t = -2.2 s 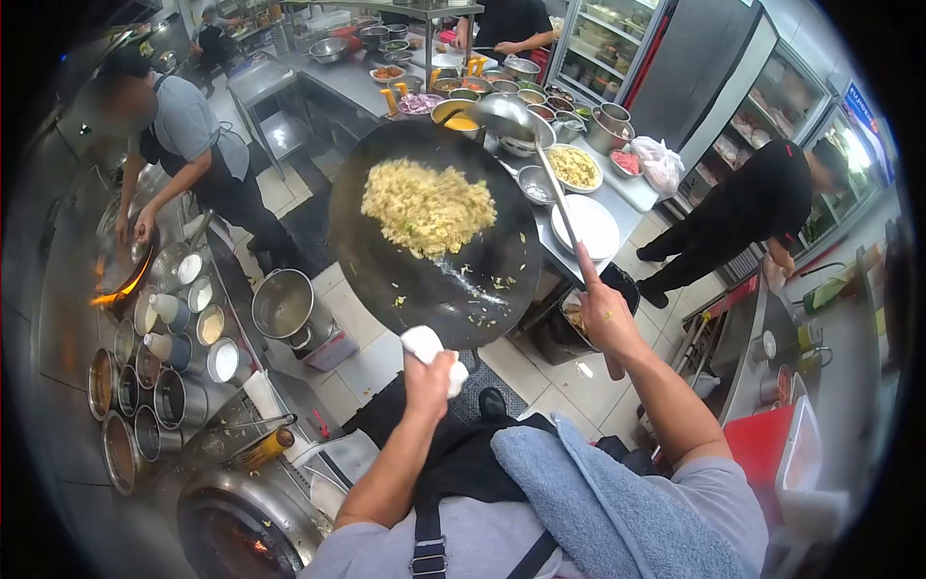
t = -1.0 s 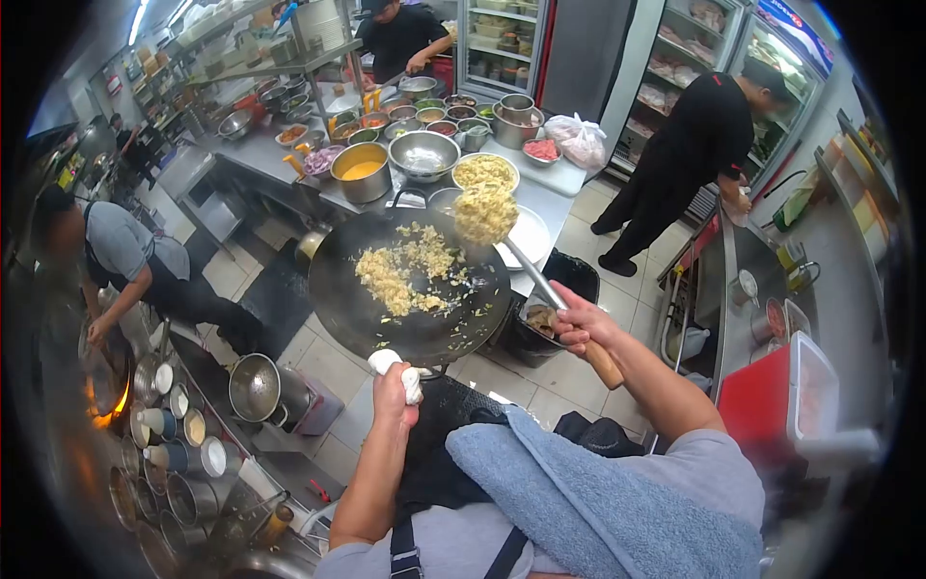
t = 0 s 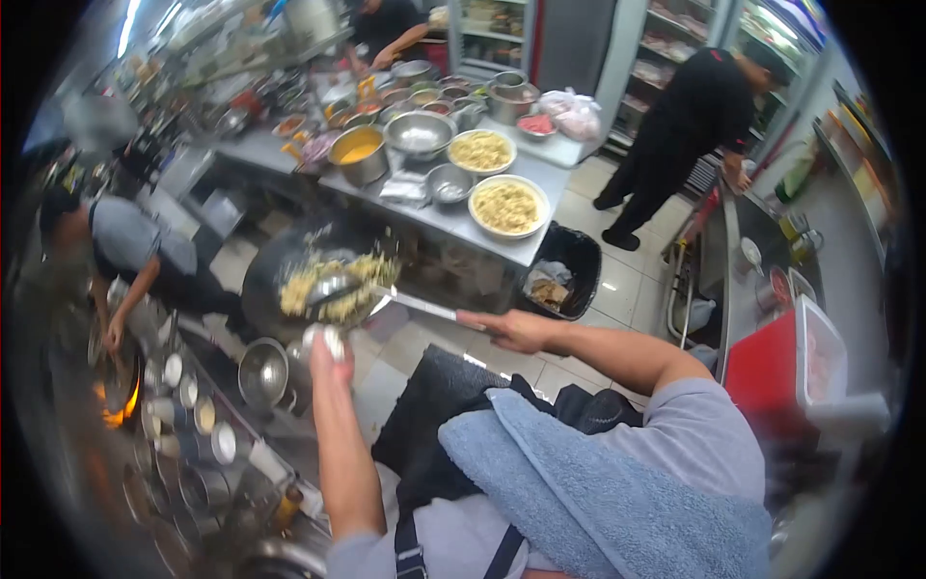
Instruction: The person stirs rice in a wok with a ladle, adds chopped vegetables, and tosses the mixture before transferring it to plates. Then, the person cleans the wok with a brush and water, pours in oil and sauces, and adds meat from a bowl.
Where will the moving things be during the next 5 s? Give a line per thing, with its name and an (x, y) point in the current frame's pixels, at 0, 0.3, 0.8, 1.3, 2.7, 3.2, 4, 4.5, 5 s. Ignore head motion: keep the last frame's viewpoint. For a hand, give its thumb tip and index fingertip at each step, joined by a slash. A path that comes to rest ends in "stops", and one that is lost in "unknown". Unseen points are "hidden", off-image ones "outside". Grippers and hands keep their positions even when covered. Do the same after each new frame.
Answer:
black wok: (324, 278) (333, 307) (373, 307) (378, 299) (371, 355) (346, 199) (407, 152) (405, 147) (352, 229)
metal ladle with wooden handle: (422, 307) (406, 264) (425, 309) (536, 237) (475, 254) (513, 142) (532, 171) (536, 163) (432, 174)
folded white cloth: (326, 342) (337, 379) (375, 389) (377, 392) (365, 415) (351, 251) (402, 178) (397, 178) (352, 273)
left hand: (318, 326)/(326, 328) (336, 365)/(337, 367) (379, 378)/(380, 381) (380, 378)/(381, 381) (368, 401)/(368, 403) (356, 240)/(356, 245) (409, 172)/(405, 170) (402, 169)/(400, 171) (352, 260)/(356, 263)
right hand: (499, 339)/(463, 306) (475, 313)/(447, 268) (450, 333)/(439, 305) (545, 281)/(548, 243) (501, 268)/(492, 247) (534, 182)/(530, 150) (593, 179)/(569, 167) (595, 179)/(574, 163) (492, 193)/(479, 181)

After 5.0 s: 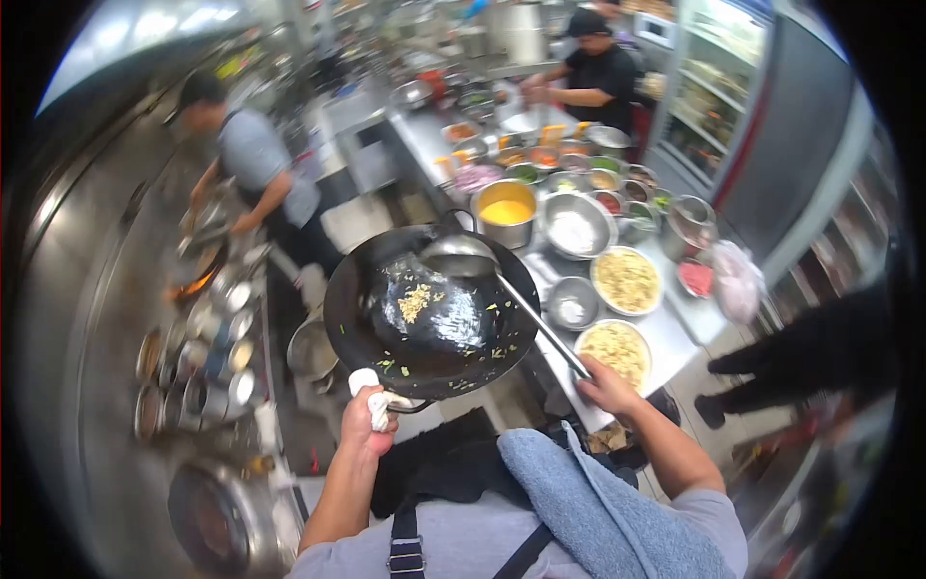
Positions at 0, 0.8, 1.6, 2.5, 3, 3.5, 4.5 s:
black wok: (431, 311) (231, 517) stops
metal ladle with wooden handle: (532, 317) (222, 479) (187, 561) outside (158, 505) (195, 435) outside
folded white cloth: (370, 395) (268, 536) (420, 576) outside (313, 564) (354, 567) hidden
left hand: (379, 383)/(382, 387) (255, 530)/(259, 527) outside (369, 576)/(373, 573) (305, 557)/(303, 560) (356, 555)/(350, 575) outside
right hand: (580, 379)/(577, 354) (288, 458)/(278, 457) (195, 533)/(187, 550) outside (157, 490)/(160, 491) (207, 401)/(200, 408) outside

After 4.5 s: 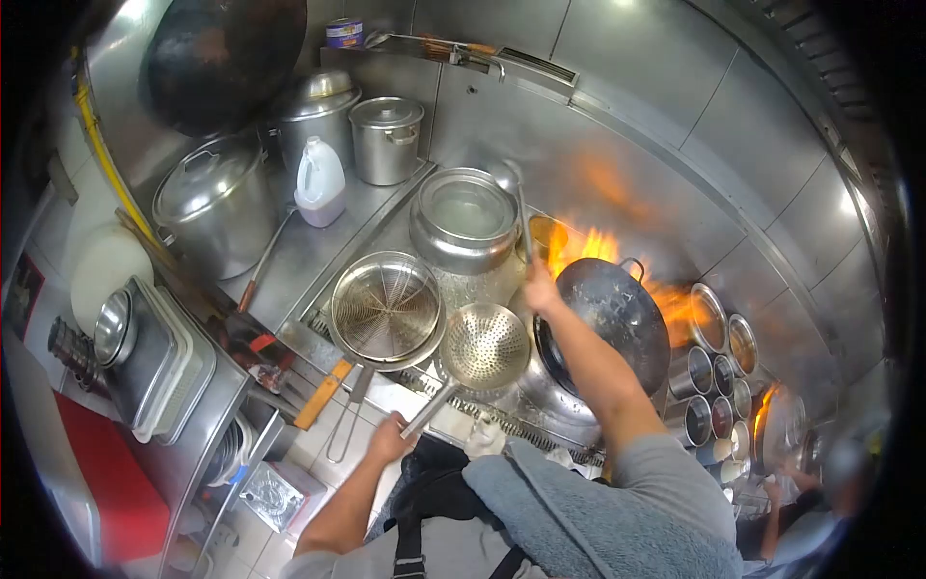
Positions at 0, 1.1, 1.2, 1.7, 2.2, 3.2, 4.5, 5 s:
metal ladle with wooden handle: (525, 232) (660, 327) (670, 356) (645, 399) (669, 364) (588, 362) (603, 286) (622, 369)
perforated metal skimmer: (483, 346) (516, 345) (550, 329) (635, 344) (614, 279) (492, 366) stops
bamboo wok brush: (611, 455) (611, 455) (611, 455) (611, 455) (611, 455) (613, 453) (585, 348) (662, 306)
left hand: (415, 433)/(401, 424) (488, 469)/(485, 453) (521, 456)/(515, 439) (626, 404)/(623, 399) (573, 379)/(583, 338) (598, 398)/(606, 367) (666, 225)/(662, 235) (658, 415)/(638, 411)
right hand: (527, 275)/(533, 245) (694, 354)/(689, 358) (701, 381)/(698, 384) (688, 456)/(676, 429) (695, 418)/(694, 393) (615, 449)/(624, 438) (627, 373)/(623, 356) (702, 357)/(710, 322)

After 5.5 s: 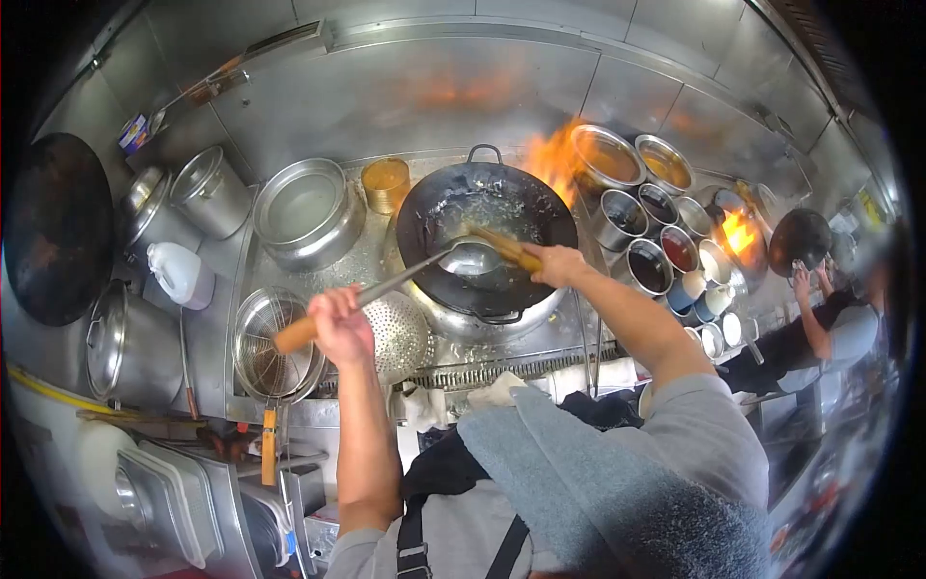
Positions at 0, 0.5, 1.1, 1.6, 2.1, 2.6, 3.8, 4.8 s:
metal ladle with wooden handle: (391, 284) (427, 202) (613, 337) stops
folded white cloth: (421, 408) (421, 408) (421, 408) (421, 408) (414, 405) (373, 428) (460, 310) (447, 310)
bamboo wok brush: (505, 248) (602, 288) (692, 358) (661, 289) (518, 295) (526, 290) (482, 238) (486, 206)
left hand: (323, 293)/(337, 307) (357, 176)/(374, 202) (618, 398)/(625, 401) (610, 374)/(617, 360) (427, 415)/(396, 396) (377, 427)/(361, 409) (466, 300)/(446, 303) (453, 306)/(444, 300)
right hand: (535, 276)/(525, 240) (609, 340)/(626, 299) (685, 407)/(707, 371) (652, 339)/(663, 303) (560, 301)/(549, 278) (553, 282)/(539, 274) (490, 238)/(492, 232) (497, 218)/(513, 220)

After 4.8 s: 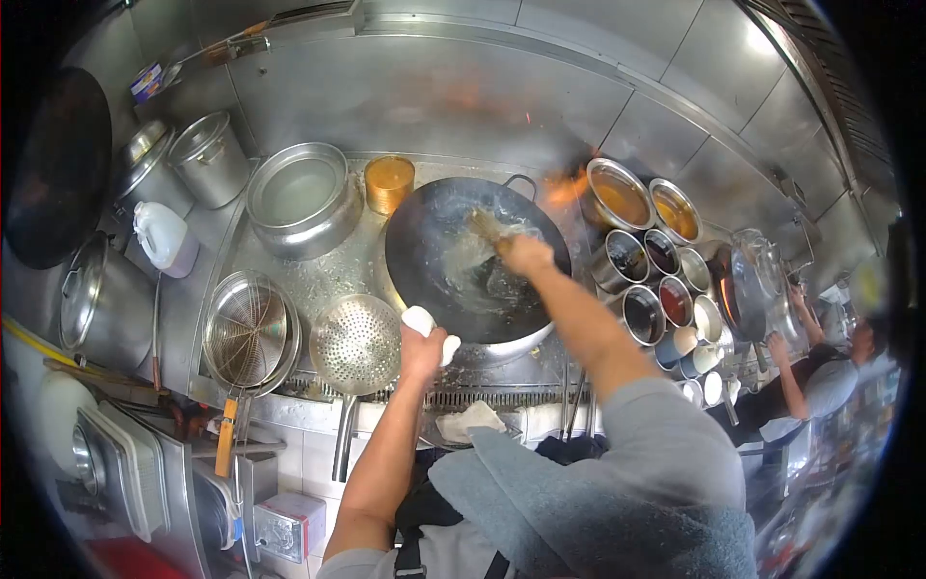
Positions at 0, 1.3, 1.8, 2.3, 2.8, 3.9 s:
black wok: (477, 261) (477, 263) (473, 258) (474, 256) (463, 268) (510, 282)
folded white cloth: (430, 331) (404, 310) (402, 306) (401, 313) (378, 316) (488, 419)
bamboo wok brush: (491, 230) (513, 229) (505, 315) (460, 276) (608, 337) (585, 314)
left hand: (438, 329)/(429, 321) (413, 310)/(412, 303) (416, 307)/(388, 300) (412, 309)/(409, 303) (389, 312)/(384, 293) (481, 401)/(451, 377)
right hand: (499, 243)/(514, 247) (529, 248)/(531, 234) (534, 320)/(528, 311) (479, 281)/(482, 267) (622, 355)/(626, 342) (594, 327)/(592, 316)

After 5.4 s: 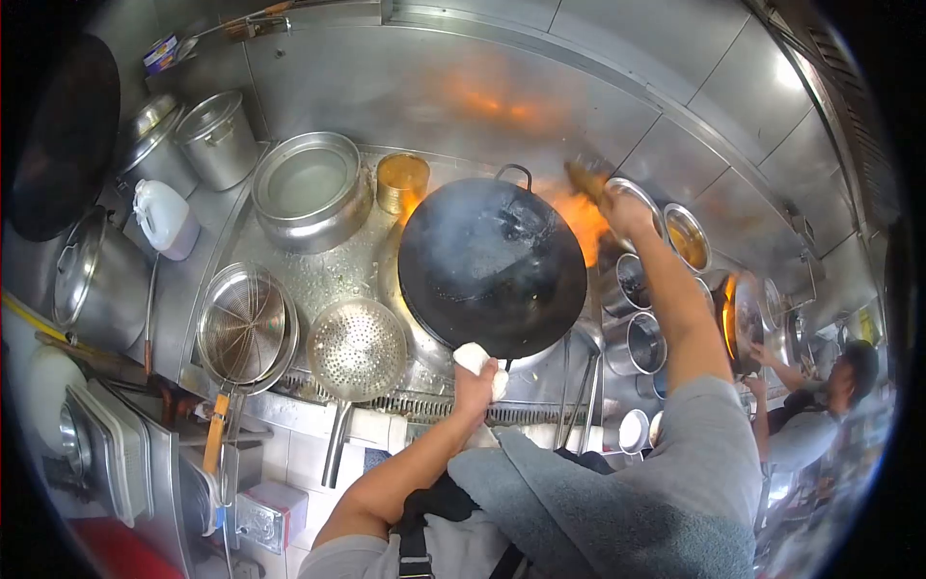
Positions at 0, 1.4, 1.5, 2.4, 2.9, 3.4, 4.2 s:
bamboo wok brush: (590, 185) (577, 214) (539, 209) (450, 282) (482, 261) (565, 195) (478, 257)
right hand: (600, 206)/(604, 193) (586, 225)/(591, 216) (548, 231)/(560, 229) (474, 294)/(476, 280) (491, 279)/(499, 271) (569, 219)/(581, 215) (490, 279)/(498, 270)

